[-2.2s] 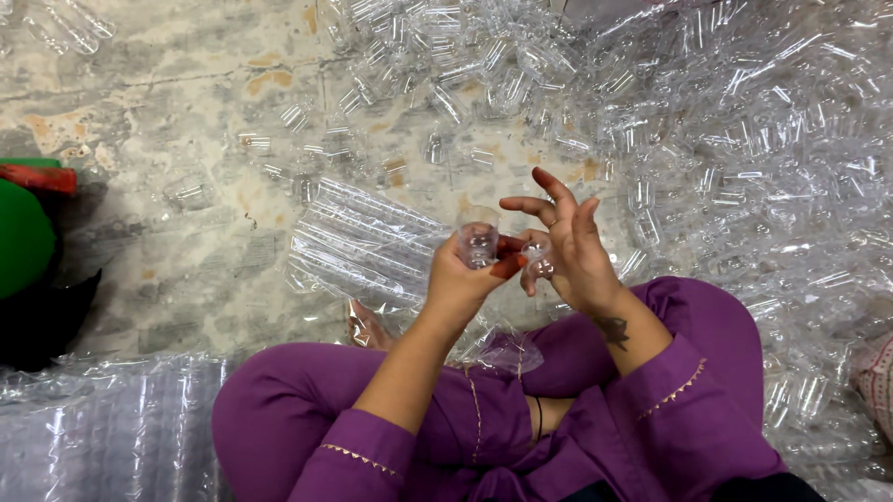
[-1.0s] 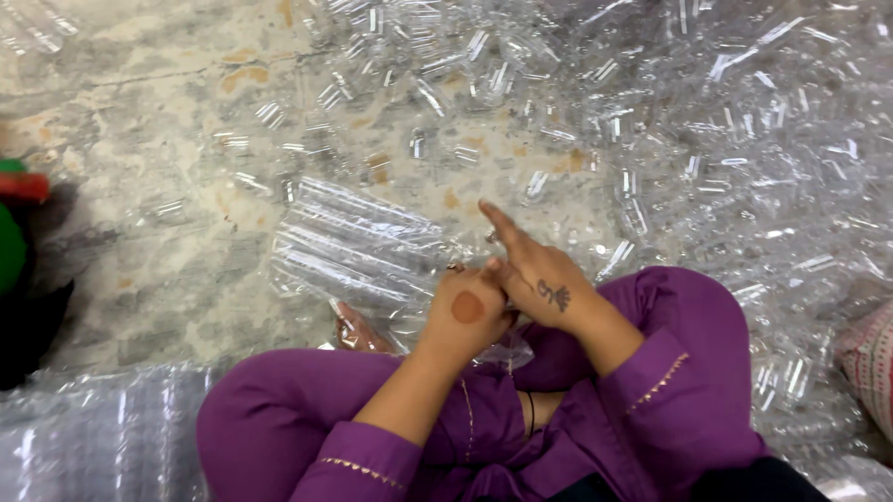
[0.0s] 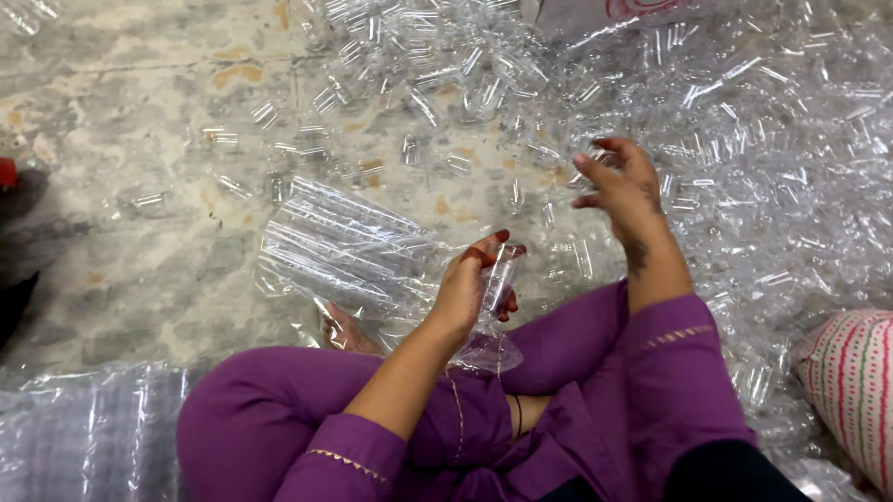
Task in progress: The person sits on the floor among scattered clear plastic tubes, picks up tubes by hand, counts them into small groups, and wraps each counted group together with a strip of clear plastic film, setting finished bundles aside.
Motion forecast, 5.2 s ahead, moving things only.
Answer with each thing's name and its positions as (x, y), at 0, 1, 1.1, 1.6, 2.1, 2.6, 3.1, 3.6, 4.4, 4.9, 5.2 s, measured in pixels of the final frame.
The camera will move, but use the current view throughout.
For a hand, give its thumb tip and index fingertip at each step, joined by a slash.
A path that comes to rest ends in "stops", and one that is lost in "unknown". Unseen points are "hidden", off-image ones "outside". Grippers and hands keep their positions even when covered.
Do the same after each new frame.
stack of clear plastic tubes: (497, 283) (460, 257) (448, 251) (430, 226) (433, 216) (467, 236) (462, 226) (530, 254) (473, 239) (471, 238) (483, 238)
small clear plastic tube: hidden hidden hidden (489, 242) (508, 219) (508, 230) (502, 208) hidden hidden hidden hidden
left hand: (486, 255)/(504, 235) (456, 244)/(437, 200) (458, 226)/(421, 196) (471, 224)/(418, 201) (489, 221)/(413, 174) (517, 260)/(459, 187) (502, 237)/(446, 182) (522, 286)/(505, 220) (427, 215)/(474, 201) (426, 215)/(473, 201) (461, 222)/(479, 202)
right hand: (575, 166)/(587, 150) (501, 226)/(489, 211) (502, 225)/(490, 219) (522, 250)/(506, 249) (510, 187)/(491, 197) (511, 192)/(502, 189) (509, 188)/(493, 175) (539, 179)/(534, 211) (535, 223)/(541, 199) (521, 211)/(526, 181) (557, 184)/(569, 154)

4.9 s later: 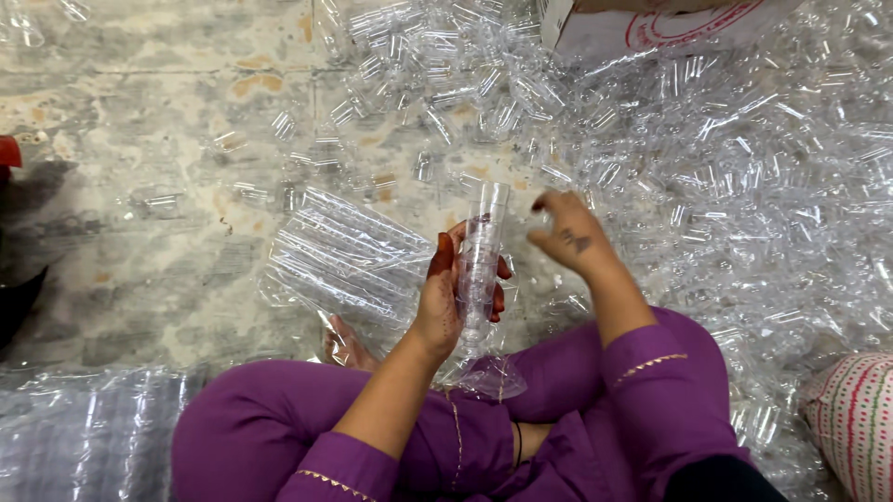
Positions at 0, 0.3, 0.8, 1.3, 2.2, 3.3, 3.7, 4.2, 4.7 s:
stack of clear plastic tubes: (481, 261) (493, 261) (494, 259) (497, 257) (499, 265) (466, 215) (449, 203) (456, 197) (446, 209)
left hand: (437, 235)/(484, 222) (473, 245)/(491, 224) (515, 268)/(493, 230) (522, 277)/(495, 231) (479, 244)/(497, 227) (460, 250)/(442, 203) (487, 251)/(465, 236) (500, 254)/(455, 234) (497, 260)/(462, 237)
right hand: (531, 234)/(538, 204) (570, 211)/(583, 180) (584, 233)/(584, 202) (557, 246)/(563, 195) (604, 200)/(623, 163) (477, 315)/(466, 239) (531, 261)/(541, 243) (503, 282)/(496, 234) (519, 255)/(526, 203)

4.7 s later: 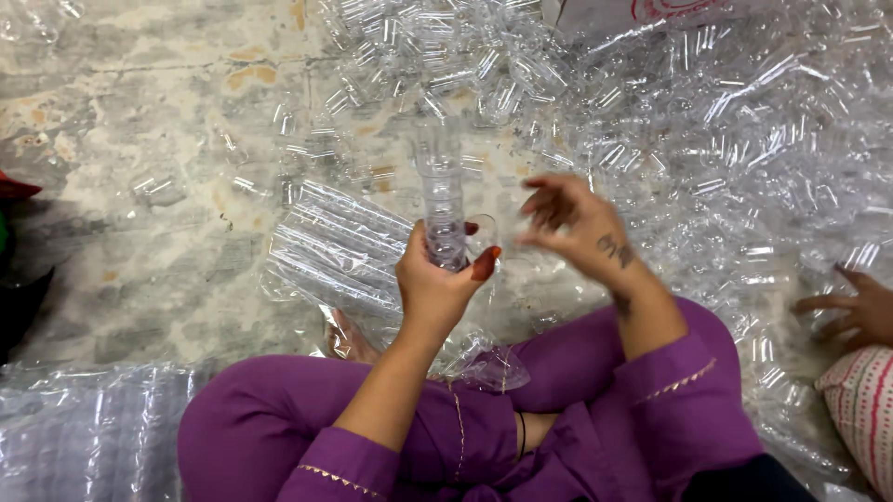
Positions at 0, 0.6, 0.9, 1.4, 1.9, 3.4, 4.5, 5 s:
stack of clear plastic tubes: (442, 198) (410, 200) (391, 208) (401, 203) (393, 209) (514, 212) (384, 292) hidden
clear plastic bag of stacked tubes: (340, 254) (340, 254) (340, 254) (340, 254) (340, 254) (350, 251) (357, 270) (368, 267)
small clear plastic tube: hidden (522, 229) (497, 233) (487, 245) (482, 253) hidden hidden hidden
left hand: (496, 249)/(460, 227) (483, 244)/(446, 218) (466, 238)/(433, 216) (481, 247)/(439, 224) (472, 242)/(432, 221) (427, 273)/(420, 262) (521, 303)/(519, 296) (525, 317)/(524, 312)
right hand: (520, 244)/(527, 189) (535, 236)/(529, 213) (508, 247)/(503, 222) (503, 239)/(492, 233) (501, 241)/(486, 235) (570, 251)/(558, 212) (449, 333)/(410, 307) (438, 327)/(411, 316)

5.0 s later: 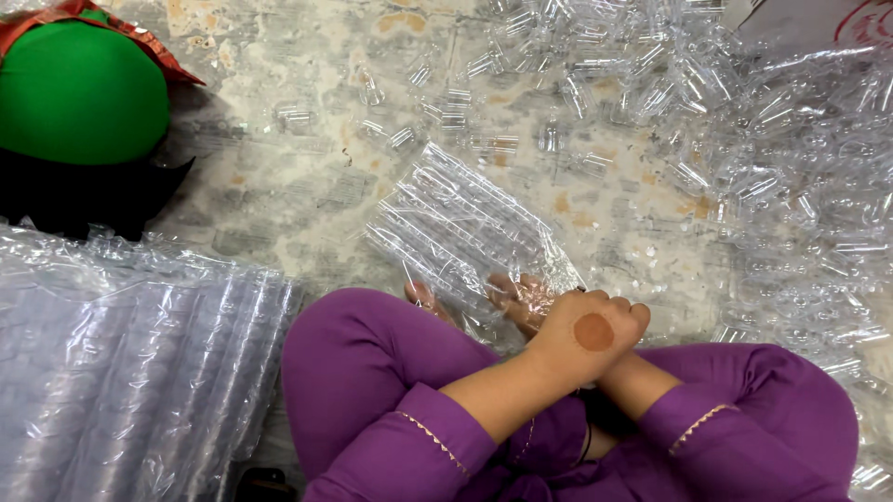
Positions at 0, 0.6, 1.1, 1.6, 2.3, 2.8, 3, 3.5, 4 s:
clear plastic bag of stacked tubes: (467, 234) (461, 227) (476, 221) (474, 245) (583, 376) (598, 381) (580, 317) (584, 281) (606, 341)
left hand: (621, 328)/(622, 323) (661, 393)/(676, 378) (598, 306)/(614, 281) (556, 310)/(554, 302) (457, 274)/(464, 274) (523, 289)/(512, 274) (532, 300)/(506, 211) (548, 300)/(530, 245) (555, 299)/(538, 240)
right hand: (517, 312)/(495, 293) (559, 275)/(554, 260) (623, 267)/(626, 250) (584, 333)/(574, 261) (798, 284)/(816, 270) (724, 379)/(877, 240) (599, 337)/(659, 247) (613, 313)/(633, 272) outside

